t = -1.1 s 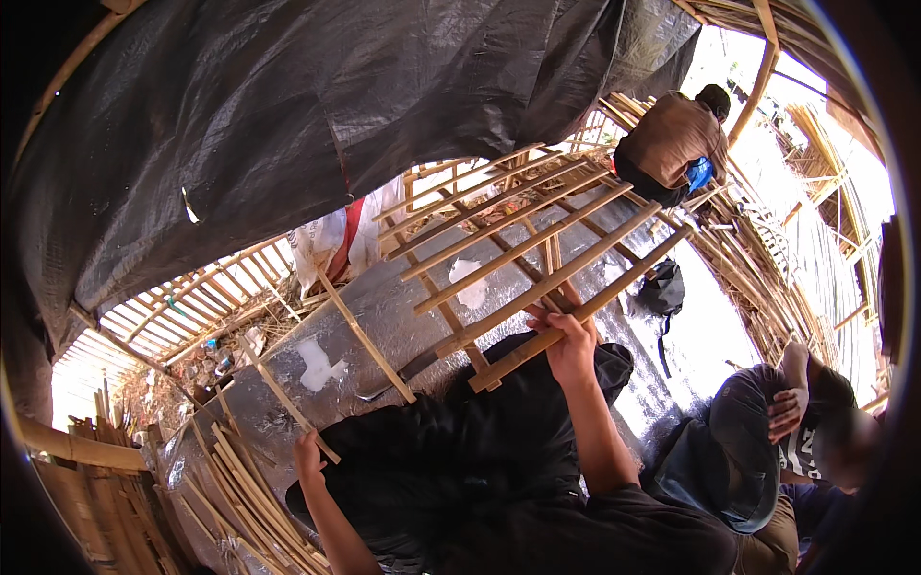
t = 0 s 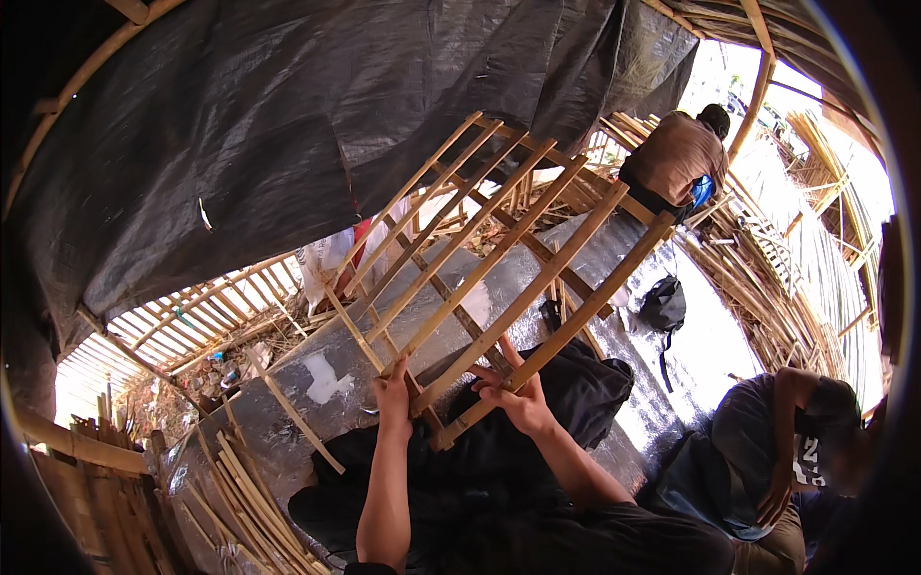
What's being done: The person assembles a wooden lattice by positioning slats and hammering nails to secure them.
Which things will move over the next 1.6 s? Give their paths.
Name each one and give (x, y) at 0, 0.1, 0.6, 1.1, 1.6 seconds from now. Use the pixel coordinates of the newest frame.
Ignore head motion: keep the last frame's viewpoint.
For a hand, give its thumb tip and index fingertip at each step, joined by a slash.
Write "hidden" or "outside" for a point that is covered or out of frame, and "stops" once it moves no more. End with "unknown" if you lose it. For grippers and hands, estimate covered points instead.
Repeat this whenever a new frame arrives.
wooden slat lattice: (489, 263) (491, 258) (495, 296) (485, 307) (490, 317)
left hand: (409, 356)/(398, 371) (413, 366)/(394, 375) (404, 406)/(381, 392) (383, 400)/(360, 384) (298, 398)/(307, 395)
right hand: (489, 396)/(498, 334) (493, 411)/(486, 342) (549, 274)/(503, 270) (537, 305)/(496, 284) (542, 317)/(514, 290)

